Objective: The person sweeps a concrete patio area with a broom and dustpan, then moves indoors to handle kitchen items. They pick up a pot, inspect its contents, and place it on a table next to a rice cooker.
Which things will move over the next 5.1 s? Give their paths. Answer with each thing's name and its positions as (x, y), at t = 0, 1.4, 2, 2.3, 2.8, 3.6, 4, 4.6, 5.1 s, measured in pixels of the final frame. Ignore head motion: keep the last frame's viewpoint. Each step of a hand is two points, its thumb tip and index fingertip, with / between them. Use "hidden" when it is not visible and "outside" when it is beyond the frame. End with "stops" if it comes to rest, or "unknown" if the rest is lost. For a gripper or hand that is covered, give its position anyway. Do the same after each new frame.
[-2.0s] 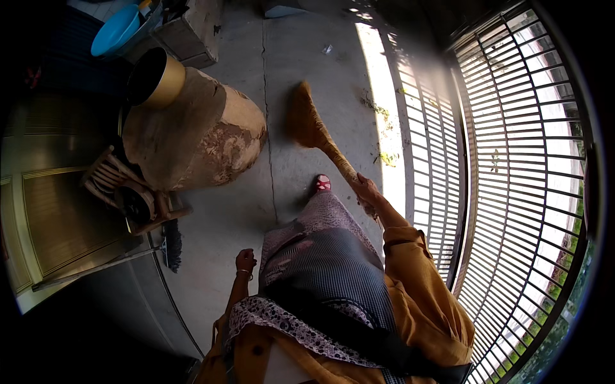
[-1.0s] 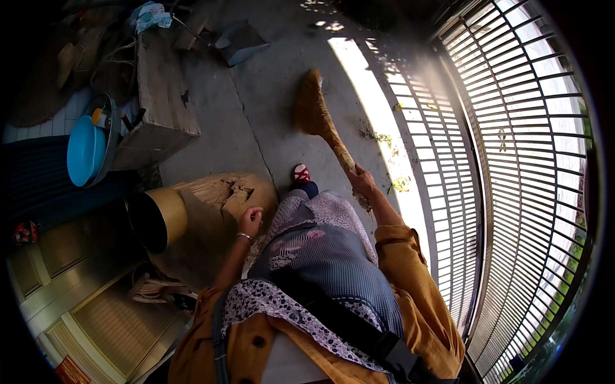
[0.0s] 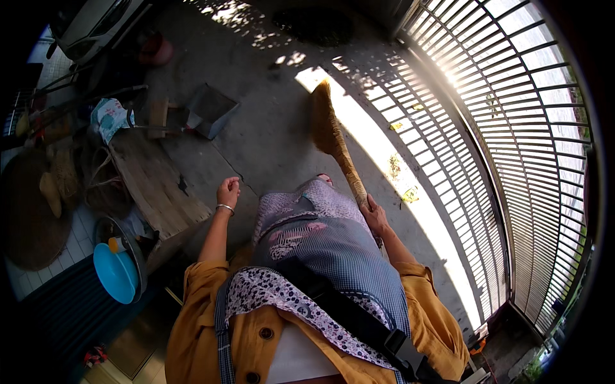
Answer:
straw broom: (341, 154) (308, 105) (352, 113) (357, 72) (369, 52) outside outside outside outside
long-handled metal dustpan: (209, 112) (209, 116) (225, 117) (245, 110) (273, 102) (269, 102) (266, 100) (254, 102) (257, 95)
left hand: (237, 182)/(238, 179) (147, 116)/(145, 121) (163, 81)/(157, 91) (183, 76)/(176, 86) (218, 69)/(213, 76) (225, 76)/(224, 86) (215, 73)/(208, 84) (206, 82)/(200, 89) (212, 66)/(205, 73)
right hand: (363, 206)/(370, 196) (297, 134)/(306, 135) (331, 145)/(337, 147) (340, 91)/(348, 95) (367, 76)/(368, 78) (365, 8)/(358, 13) outside/(361, 1) outside outside/(360, 1)

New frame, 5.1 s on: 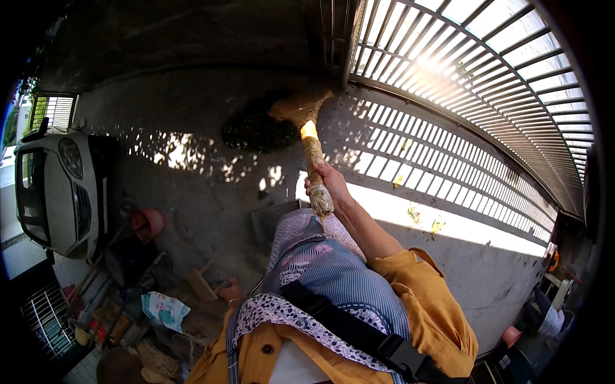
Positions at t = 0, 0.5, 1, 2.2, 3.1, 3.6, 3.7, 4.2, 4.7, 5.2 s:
straw broom: (310, 138) (317, 134) (318, 134) (299, 105) (324, 135) (339, 142) (341, 148) (371, 167) (400, 162) (398, 136)
left hand: (231, 280)/(231, 287) (229, 279)/(228, 288) (228, 274)/(227, 284) (231, 276)/(224, 284) (229, 272)/(226, 280) (228, 268)/(227, 276) (228, 268)/(227, 277) (227, 268)/(226, 275) (229, 272)/(228, 278) (235, 281)/(231, 284)
right hand: (316, 163)/(313, 160) (323, 156)/(321, 157) (324, 153)/(322, 155) (308, 112)/(303, 119) (323, 151)/(322, 153) (347, 163)/(343, 165) (351, 172)/(347, 175) (386, 200)/(382, 198) (416, 215)/(420, 201) (409, 163)/(409, 162)

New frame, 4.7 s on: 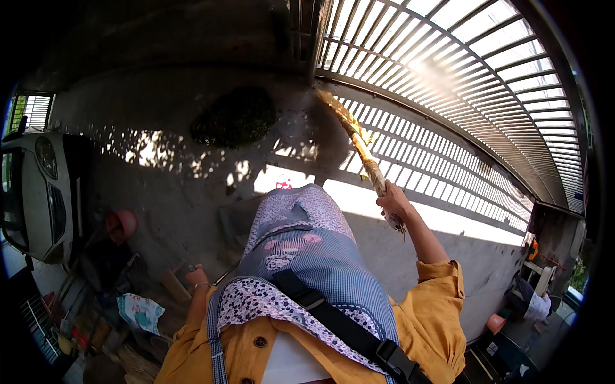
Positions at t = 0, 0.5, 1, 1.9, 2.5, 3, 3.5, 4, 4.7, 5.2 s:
straw broom: (361, 148) (360, 124) (358, 124) (367, 135) (362, 135) (372, 140) (360, 135) (327, 156) (308, 151) (315, 146)
right hand: (380, 199)/(384, 186) (372, 149)/(372, 148) (371, 154)/(371, 150) (377, 171)/(375, 159) (368, 175)/(367, 162) (367, 173)/(369, 162) (364, 163)/(365, 161) (347, 200)/(350, 185) (327, 185)/(328, 174) (324, 179)/(327, 169)

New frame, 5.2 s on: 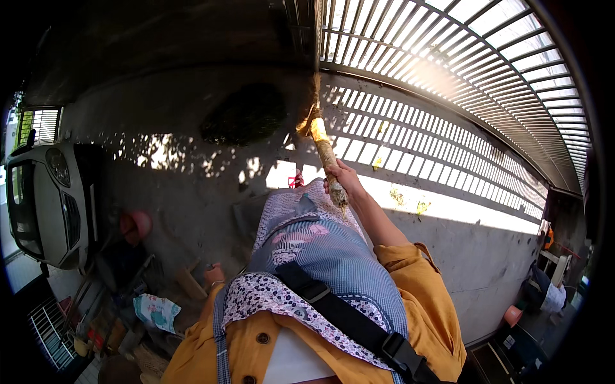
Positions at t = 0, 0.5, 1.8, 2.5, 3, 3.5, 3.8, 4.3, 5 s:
straw broom: (320, 136) (348, 144) (377, 128) (373, 125) (376, 123) (391, 124) (398, 130) (401, 133) (416, 132)
right hand: (330, 169)/(333, 159) (345, 173)/(344, 171) (394, 153)/(385, 155) (375, 146)/(367, 146) (373, 143)/(367, 141) (389, 141)/(384, 139) (394, 142)/(389, 140) (395, 143)/(392, 142) (418, 144)/(410, 144)

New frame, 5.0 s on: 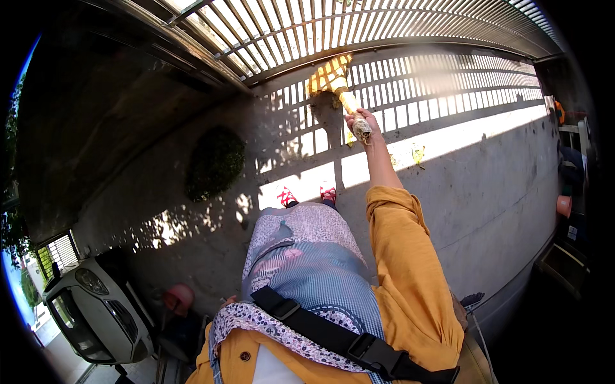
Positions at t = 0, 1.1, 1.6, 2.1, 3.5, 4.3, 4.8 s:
straw broom: (346, 97) (360, 107) (317, 127) (343, 150) (358, 191) (322, 222) (381, 224)
right hand: (354, 108)/(348, 112) (364, 116)/(355, 116) (324, 153)/(321, 155) (342, 185)/(337, 184) (356, 225)/(357, 216) (335, 250)/(333, 243) (386, 257)/(385, 249)

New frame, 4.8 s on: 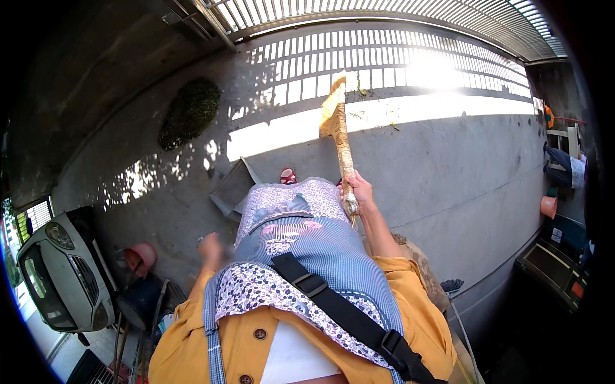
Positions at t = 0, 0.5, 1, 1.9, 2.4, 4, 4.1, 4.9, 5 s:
straw broom: (341, 139) (355, 153) (375, 145) (422, 167) (409, 163) (416, 71) (416, 75) (442, 57) (443, 60)
long-handled metal dustpan: (234, 190) (250, 190) (260, 189) (257, 189) (257, 190) (370, 147) (374, 147) (423, 156) (424, 152)
left hand: (211, 235)/(212, 233) (215, 228)/(217, 225) (228, 216)/(231, 213) (220, 223)/(221, 218) (216, 224)/(219, 219) (336, 231)/(332, 227) (341, 229)/(337, 225) (429, 207)/(427, 204) (434, 208)/(431, 205)
right hand: (347, 178)/(347, 171) (377, 199)/(378, 187) (392, 194)/(392, 182) (401, 197)/(414, 190) (396, 206)/(407, 196) (432, 103)/(427, 88) (434, 106)/(427, 91) (456, 79)/(453, 74) (458, 81)/(452, 76)

